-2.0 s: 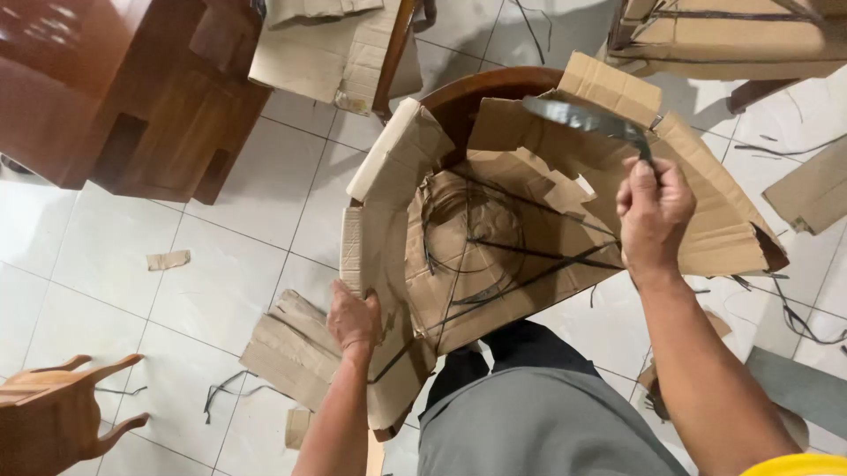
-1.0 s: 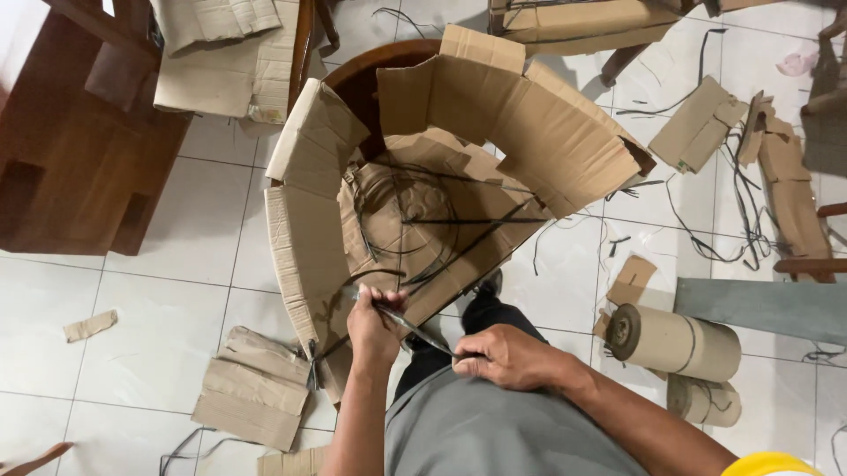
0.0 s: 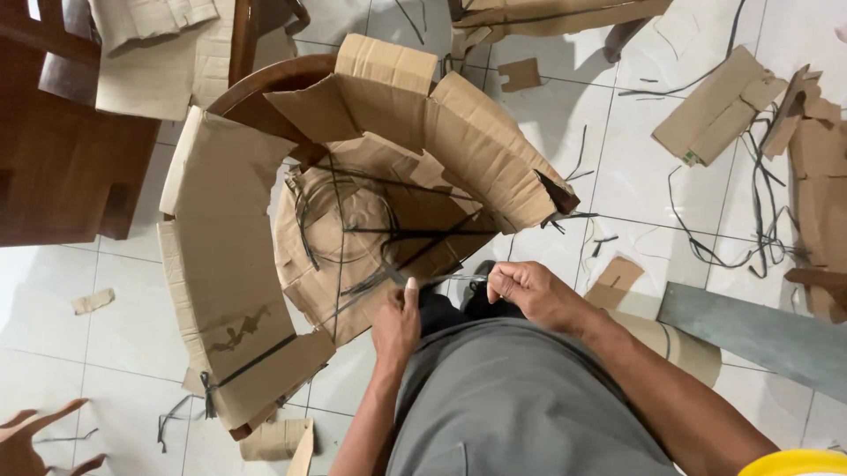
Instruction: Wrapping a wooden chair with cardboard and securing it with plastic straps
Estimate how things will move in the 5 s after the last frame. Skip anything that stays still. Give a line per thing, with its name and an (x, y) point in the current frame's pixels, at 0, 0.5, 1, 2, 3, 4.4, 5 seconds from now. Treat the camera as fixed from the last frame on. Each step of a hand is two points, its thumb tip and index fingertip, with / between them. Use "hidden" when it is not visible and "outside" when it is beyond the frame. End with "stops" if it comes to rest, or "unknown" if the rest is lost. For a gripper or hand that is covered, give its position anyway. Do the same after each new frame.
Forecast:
black plastic strap: (443, 278) (464, 251) (568, 33) (523, 102) stops
creased brown cardboard sheet: (443, 132) (443, 132) (431, 132) (447, 129) (450, 127) (457, 121) (450, 119)
left hand: (413, 279)/(411, 295) (450, 292)/(458, 284) (459, 217)/(463, 221) (448, 185)/(465, 189) (423, 161)/(444, 172) (469, 193)/(476, 189) (462, 180)/(468, 184)
right hand: (487, 273)/(492, 303) (481, 242)/(478, 261) (506, 167)/(525, 131) (516, 167)/(544, 150) (515, 170)/(540, 145) (518, 166)/(546, 150) (514, 162)/(537, 139)

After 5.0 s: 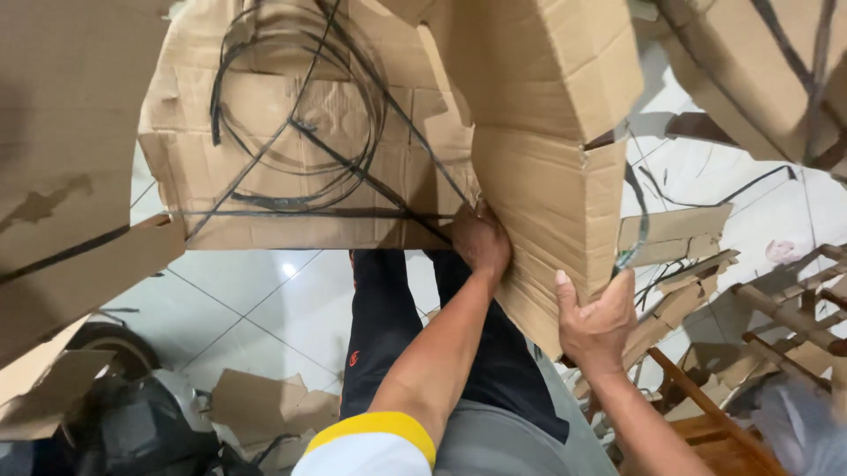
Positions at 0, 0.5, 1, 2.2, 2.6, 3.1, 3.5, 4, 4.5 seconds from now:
wooden chair wrapped in cardboard: (302, 119) (291, 126) stops
black plastic strap: (643, 222) (661, 251) (546, 205) (522, 299) (571, 345) (585, 357) (520, 334) (477, 301) (651, 299)
thin black plastic strip: hidden hidden hidden hidden hidden hidden hidden (397, 280) (349, 185)
creased brown cardboard sheet: (545, 152) (568, 168) (560, 164) (551, 157) stops
left hand: (480, 201)/(480, 202) (565, 287)/(557, 264) (545, 292)/(571, 292) (451, 236)/(454, 223) (597, 377)/(563, 316) (582, 386)/(576, 369) (524, 376)/(517, 370) (275, 242)/(276, 250) (78, 183)/(93, 183)
right hand: (563, 276)/(607, 275) (654, 302)/(650, 267) (586, 333)/(561, 314) (601, 325)/(610, 311) (619, 400)/(590, 364) (609, 390)/(591, 375) (541, 378)/(531, 370) (644, 273)/(661, 294) (804, 288)/(807, 303)

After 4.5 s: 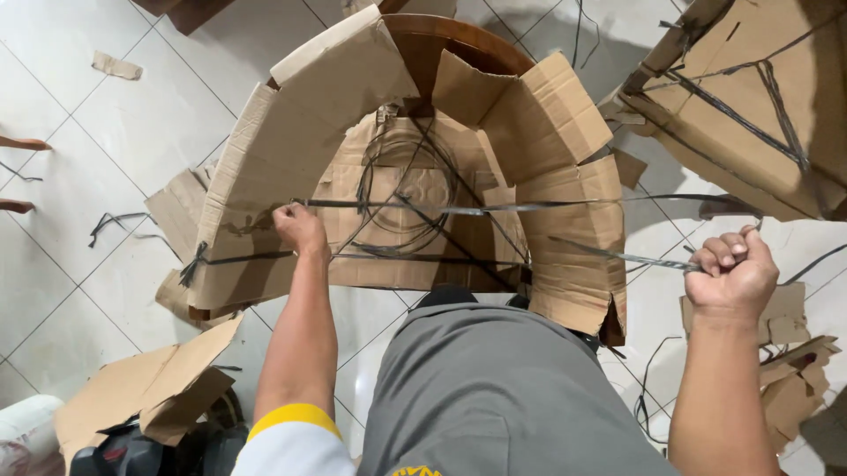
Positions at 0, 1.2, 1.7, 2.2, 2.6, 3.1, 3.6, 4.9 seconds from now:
wooden chair wrapped in cardboard: (404, 182) (404, 182) (404, 182) (404, 182) (412, 193) (419, 177) (405, 180) (440, 184)
black plastic strap: (648, 260) (522, 247) (549, 268) (577, 293) (581, 321) (576, 301) (565, 311) (643, 283)
thin black plastic strip: (437, 208) (378, 206) (378, 206) hidden hidden hidden hidden hidden
creased brown cardboard sheet: (556, 178) (556, 178) (556, 178) (556, 178) (561, 175) (540, 175) (526, 175) (610, 169)
left hand: (292, 206)/(298, 208) (522, 257)/(529, 266) (466, 245)/(481, 250) (531, 292)/(529, 282) (564, 305)/(556, 296) (557, 298)/(545, 293) (553, 285)/(537, 290) (642, 288)/(638, 275)
right hand: (745, 231)/(749, 239) (521, 279)/(515, 276) (650, 292)/(645, 301) (636, 302)/(633, 314) (638, 289)/(635, 300) (624, 283)/(620, 289) (598, 248)/(580, 248) (648, 262)/(641, 281)

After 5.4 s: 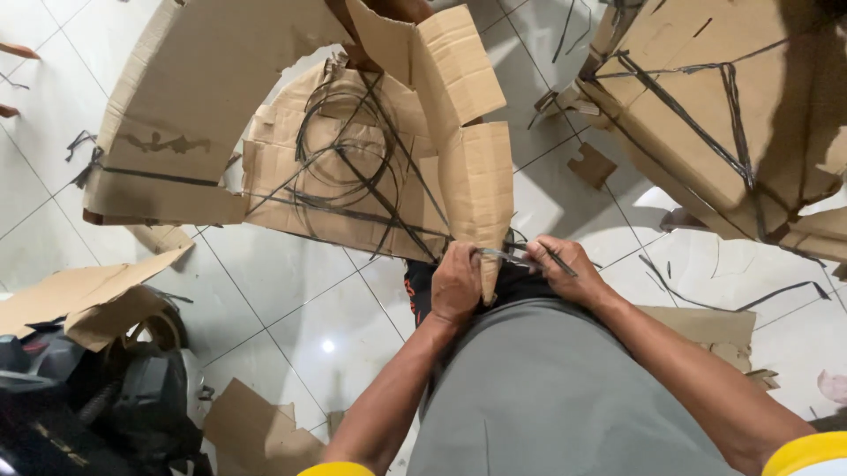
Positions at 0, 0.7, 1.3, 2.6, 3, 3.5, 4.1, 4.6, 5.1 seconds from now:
wooden chair wrapped in cardboard: (320, 139) (320, 139) (320, 139) (320, 139) (320, 139) (320, 139) (320, 139) (310, 155) (315, 162)
black plastic strap: (506, 257) (497, 252) (508, 242) (486, 229) (482, 266) (485, 251) (475, 247) (474, 252) (468, 244)
creased brown cardboard sheet: (463, 132) (458, 126) (458, 126) (460, 126) (458, 130) (458, 130) (458, 130) (451, 132) (445, 125)
left hand: (482, 251)/(478, 249) (499, 255)/(498, 259) (498, 239)/(489, 248) (480, 208)/(474, 201) (499, 269)/(481, 258) (456, 254)/(452, 267) (451, 233)/(456, 250) (458, 275)/(446, 272) (449, 269)/(449, 258)
right hand: (528, 241)/(526, 262) (496, 251)/(512, 261) (521, 239)/(525, 248) (492, 248)/(492, 252) (494, 244)/(494, 253) (520, 236)/(529, 250) (496, 206)/(507, 209) (455, 212)/(496, 202) (462, 189)/(497, 177)

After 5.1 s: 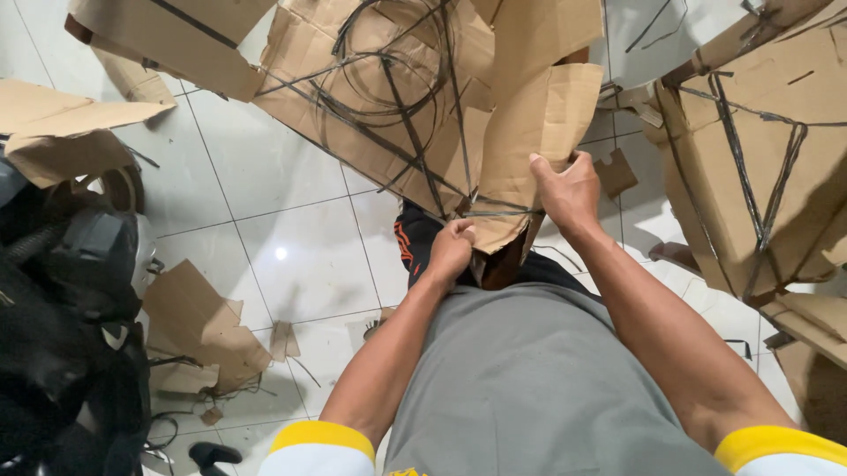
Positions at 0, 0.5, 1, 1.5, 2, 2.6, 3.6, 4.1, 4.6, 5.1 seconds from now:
wooden chair wrapped in cardboard: (373, 63) (369, 59) (374, 64) (365, 80) (391, 41) stops
black plastic strap: (500, 214) (503, 208) (500, 203) (488, 212) (508, 212) (506, 228) (497, 238) (496, 238) (502, 238) (503, 240)
left hand: (473, 233)/(473, 221) (498, 235)/(490, 248) (536, 256)/(501, 218) (534, 257)/(512, 231) (498, 190)/(493, 184) (480, 200)/(483, 207) (489, 241)/(493, 233) (474, 227)/(472, 240) (497, 251)/(498, 237) (495, 243)/(481, 254)
right hand: (529, 157)/(564, 157) (542, 158)/(567, 164) (517, 188)/(528, 207) (506, 216)/(520, 240) (522, 224)/(546, 223) (522, 239)/(526, 231) (515, 252)/(518, 247) (517, 253)/(520, 249) (517, 255)/(520, 248) (524, 252)/(526, 250)

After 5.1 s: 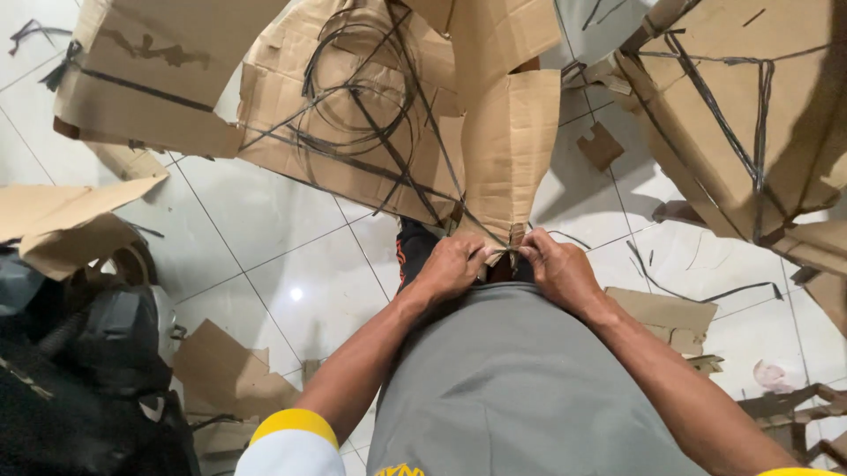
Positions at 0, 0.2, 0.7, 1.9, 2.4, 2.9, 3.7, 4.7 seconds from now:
black plastic strap: (500, 243) (503, 244) (519, 251) (534, 227) (530, 225) (537, 230) (532, 235) (533, 221)
left hand: (493, 248)/(482, 261) (487, 250)/(472, 260) (496, 232)/(488, 255) (554, 233)/(545, 243) (552, 225)/(547, 238) (529, 246)/(529, 227) (530, 257)/(522, 256) (534, 231)/(522, 241)
right hand: (522, 251)/(524, 249) (528, 253)/(529, 253) (536, 257)/(535, 263) (538, 234)/(535, 218) (528, 237)/(525, 228) (537, 225)/(536, 232) (556, 213)/(555, 191) (532, 244)/(533, 243)

